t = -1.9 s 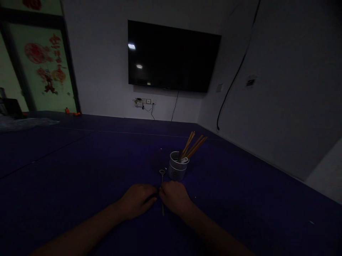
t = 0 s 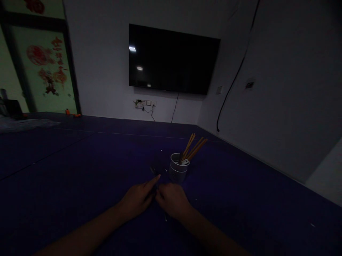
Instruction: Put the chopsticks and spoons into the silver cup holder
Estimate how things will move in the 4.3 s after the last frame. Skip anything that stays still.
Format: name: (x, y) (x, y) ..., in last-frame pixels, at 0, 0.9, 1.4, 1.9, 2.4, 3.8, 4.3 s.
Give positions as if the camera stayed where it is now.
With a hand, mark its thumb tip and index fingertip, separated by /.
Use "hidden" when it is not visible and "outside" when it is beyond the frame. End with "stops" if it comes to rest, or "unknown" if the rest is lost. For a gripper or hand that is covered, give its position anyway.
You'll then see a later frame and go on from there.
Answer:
long metal spoon: (159, 189) (184, 184) (199, 158) (193, 159) (192, 159) (195, 161) (195, 161)
left hand: (151, 196)/(160, 179) (152, 189)/(157, 173) (155, 194)/(160, 188) (156, 195)/(160, 193) (156, 195)/(160, 194) stops
right hand: (159, 192)/(160, 197) (178, 179)/(170, 177) (197, 156)/(191, 159) (189, 157)/(184, 163) (188, 158)/(183, 164) (174, 171)/(196, 164) (172, 176)/(190, 169)

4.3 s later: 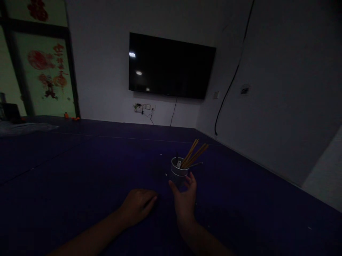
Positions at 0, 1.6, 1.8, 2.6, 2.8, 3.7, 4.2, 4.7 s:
silver cup holder: (179, 173) (206, 169) (205, 170) (205, 170) (205, 170) (205, 170) (207, 168) (193, 167)
left hand: (156, 199)/(158, 201) (157, 200)/(160, 200) (157, 200)/(160, 201) (153, 201)/(155, 206) (154, 201)/(155, 206) (158, 200)/(154, 207) (157, 199)/(154, 207) (156, 197)/(158, 200)
right hand: (172, 180)/(190, 173) (196, 168)/(223, 171) (189, 169)/(217, 173) (151, 193)/(145, 192) (151, 193)/(145, 194) (195, 163)/(206, 153) (196, 165)/(222, 165) (186, 168)/(194, 164)

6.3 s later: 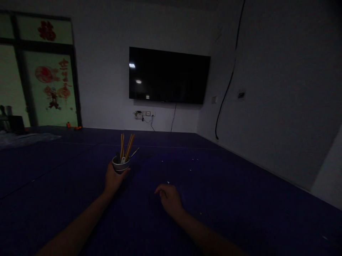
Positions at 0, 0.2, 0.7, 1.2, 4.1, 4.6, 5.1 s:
bunch of wooden chopsticks: (126, 147) (126, 147) (126, 147) (125, 146) hidden (88, 176) (76, 187)
left hand: (129, 168)/(117, 159) (125, 164)/(116, 158) (122, 146)/(118, 143) (128, 153)/(123, 148) unknown
right hand: (162, 193)/(153, 194) (161, 193)/(152, 195) (160, 196)/(151, 197) (160, 196)/(151, 198) (159, 198)/(150, 200) stops

